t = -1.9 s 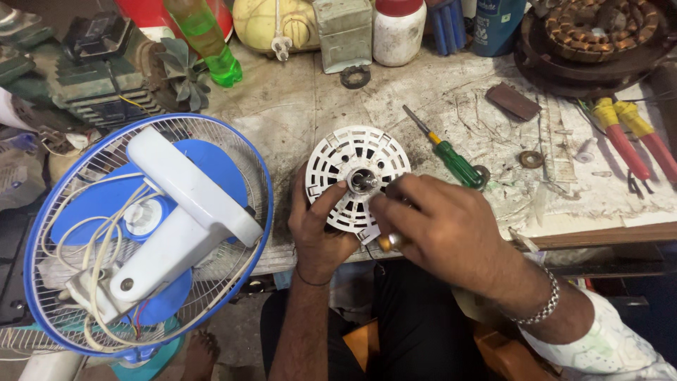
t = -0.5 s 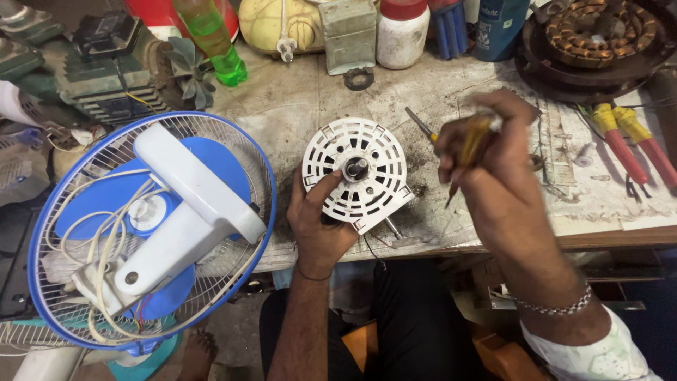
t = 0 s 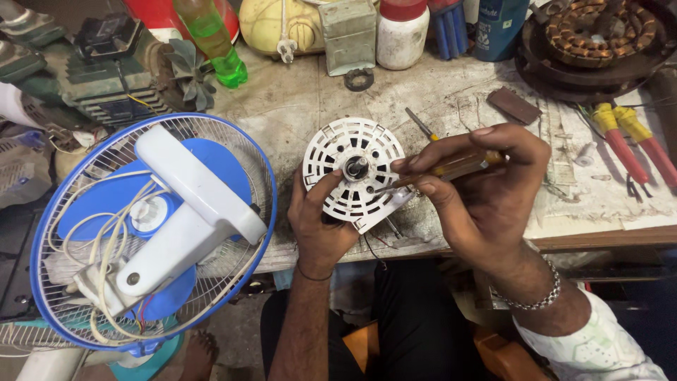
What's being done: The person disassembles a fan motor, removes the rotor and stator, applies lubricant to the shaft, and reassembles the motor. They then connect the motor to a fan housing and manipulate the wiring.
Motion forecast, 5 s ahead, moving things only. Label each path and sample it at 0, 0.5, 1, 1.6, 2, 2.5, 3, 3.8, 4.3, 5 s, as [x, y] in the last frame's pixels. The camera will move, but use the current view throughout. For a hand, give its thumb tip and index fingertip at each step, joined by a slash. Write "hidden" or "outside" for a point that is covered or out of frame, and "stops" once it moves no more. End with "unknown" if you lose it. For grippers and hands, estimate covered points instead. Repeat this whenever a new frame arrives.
amber-handled screwdriver: [444, 170] [432, 165] [404, 165] [394, 173] [392, 167] [386, 173] [384, 175] [387, 176] [425, 173] [413, 177]
right hand: [424, 175]/[475, 137] [408, 173]/[446, 128] [390, 186]/[400, 128] [386, 192]/[385, 142] [384, 184]/[373, 136] [375, 193]/[368, 147] [381, 190]/[372, 147] [377, 189]/[367, 141] [423, 181]/[433, 134] [387, 187]/[406, 127]

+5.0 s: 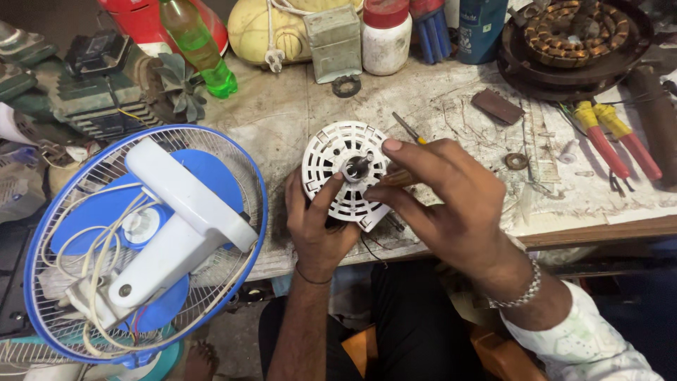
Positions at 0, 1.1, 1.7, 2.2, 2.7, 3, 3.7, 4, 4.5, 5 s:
fan motor with white slotted cover: [350, 173] [345, 174] [342, 175] [349, 178] [350, 176] [349, 176] [355, 180] [359, 183] [357, 185] [354, 185]
amber-handled screwdriver: [396, 180] [392, 170] [401, 174] [426, 157] [533, 130] [510, 143] [462, 74] [441, 45] [436, 21] [442, 29]
red-topped holder with blue rods: [429, 26] [429, 26] [429, 26] [429, 26] [429, 26] [429, 26] [429, 26] [430, 21] [436, 6] [436, 6]
left hand: [365, 205]/[338, 172] [362, 205]/[335, 174] [366, 205]/[335, 174] [367, 210]/[339, 180] [373, 206]/[338, 178] [372, 206]/[336, 177] [372, 208]/[343, 180] [369, 214]/[348, 183] [373, 214]/[344, 186] [367, 211]/[340, 186]
right hand: [372, 191]/[385, 132] [387, 185]/[390, 135] [382, 188]/[392, 128] [410, 172]/[440, 110] [534, 140]/[529, 130] [525, 150]/[517, 144] [503, 135]/[505, 127] [435, 49]/outside [426, 23]/outside [426, 7]/outside

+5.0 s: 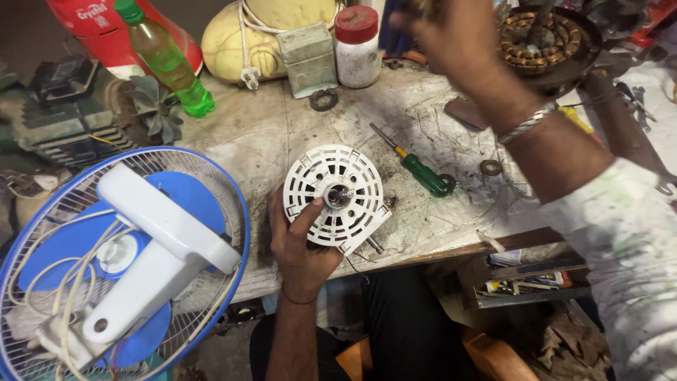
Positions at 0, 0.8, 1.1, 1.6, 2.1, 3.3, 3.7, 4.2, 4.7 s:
fan motor with white slotted cover: [333, 197] [332, 197] [335, 200] [345, 209] stops
amber-handled screwdriver: [409, 43] [419, 53] [408, 53] [393, 53] [418, 47] [404, 117] [380, 172] [385, 170] [390, 168]
red-topped holder with blue rods: [400, 23] [366, 70] stops
left hand: [349, 222]/[319, 199] [346, 222]/[318, 197] [352, 229]/[321, 204] [364, 237]/[333, 209] [360, 236]/[325, 211] stops
right hand: [392, 24]/outside [405, 58]/[425, 51] [401, 64]/[400, 62] [398, 67]/[403, 63] [401, 76]/[401, 61] [379, 128]/[406, 72] [361, 183]/[390, 151] [363, 184]/[392, 152] [369, 181]/[403, 150]

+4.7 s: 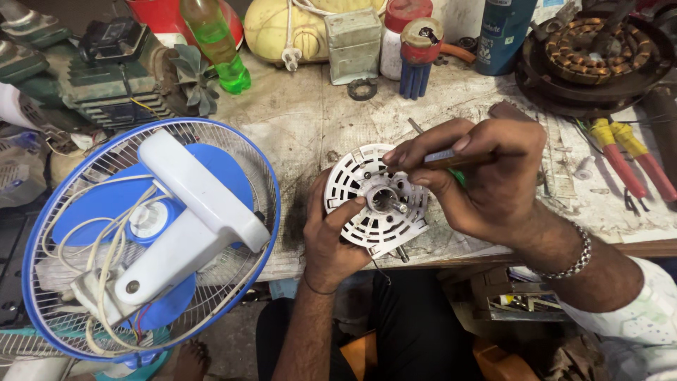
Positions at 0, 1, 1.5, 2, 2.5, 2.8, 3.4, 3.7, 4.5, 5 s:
amber-handled screwdriver: [444, 161] [404, 158] [414, 173] [416, 182] [418, 179] [408, 179] [408, 184] [415, 178] [394, 185] [395, 184]
right hand: [417, 172]/[465, 142] [393, 180]/[401, 125] [406, 187]/[426, 150] [407, 193]/[431, 168] [399, 189]/[428, 157] [389, 196]/[406, 162] [391, 205]/[378, 193] [381, 201]/[373, 181] [404, 205]/[404, 199] [421, 200]/[410, 196]

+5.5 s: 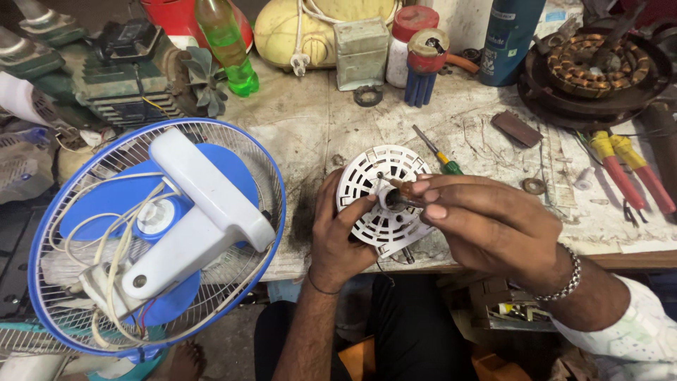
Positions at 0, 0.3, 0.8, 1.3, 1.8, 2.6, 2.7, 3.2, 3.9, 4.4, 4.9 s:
fan motor with white slotted cover: [385, 198] [384, 192] [389, 191] [386, 189] [388, 191] [384, 192] [384, 192] [397, 198] [412, 203] stops
amber-handled screwdriver: [403, 186] [387, 182] [401, 176] [415, 162] [416, 163] [408, 171] [407, 170] [426, 181] [438, 189] [434, 190] [451, 195]
left hand: [398, 228]/[371, 195] [390, 222]/[367, 188] [395, 223]/[370, 185] [394, 222]/[367, 186] [389, 223]/[370, 187] [392, 221]/[366, 189] [392, 222]/[366, 189] [392, 227]/[386, 193] [390, 228]/[407, 204] [395, 230]/[411, 202] [397, 231]/[412, 189]
right hand: [431, 210]/[426, 204] [408, 237]/[398, 227] [410, 189]/[411, 177] [423, 167]/[434, 135] [407, 174]/[421, 125] [414, 178]/[415, 143] [418, 178]/[415, 146] [462, 212]/[448, 181] [487, 213]/[441, 182] [465, 215]/[446, 183] [463, 209]/[457, 187]

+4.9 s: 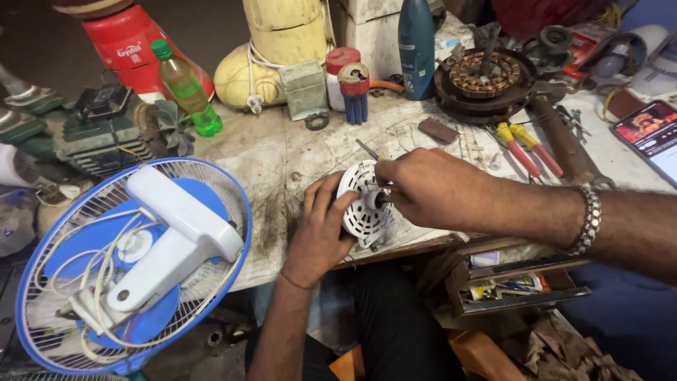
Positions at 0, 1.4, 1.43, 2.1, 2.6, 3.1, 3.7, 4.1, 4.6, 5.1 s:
amber-handled screwdriver: [385, 190] [392, 187] [393, 188] [389, 187] [390, 183] [391, 187] [393, 192] [408, 205] [408, 213] [411, 226]
left hand: [354, 233]/[357, 192] [376, 203]/[359, 173] [376, 202]/[359, 173] [372, 202]/[358, 175] [372, 202]/[360, 172] [376, 200]/[361, 174] [376, 203]/[357, 175] [363, 190]/[360, 171] [354, 190]/[353, 172] [352, 192]/[355, 174]
right hand: [396, 200]/[389, 183] [394, 193]/[386, 181] [396, 194]/[388, 182] [398, 195]/[391, 183] [382, 185]/[380, 181] [410, 197]/[385, 179] [397, 202]/[391, 186] [422, 217]/[416, 202] [403, 221]/[406, 200] [397, 213]/[411, 207]

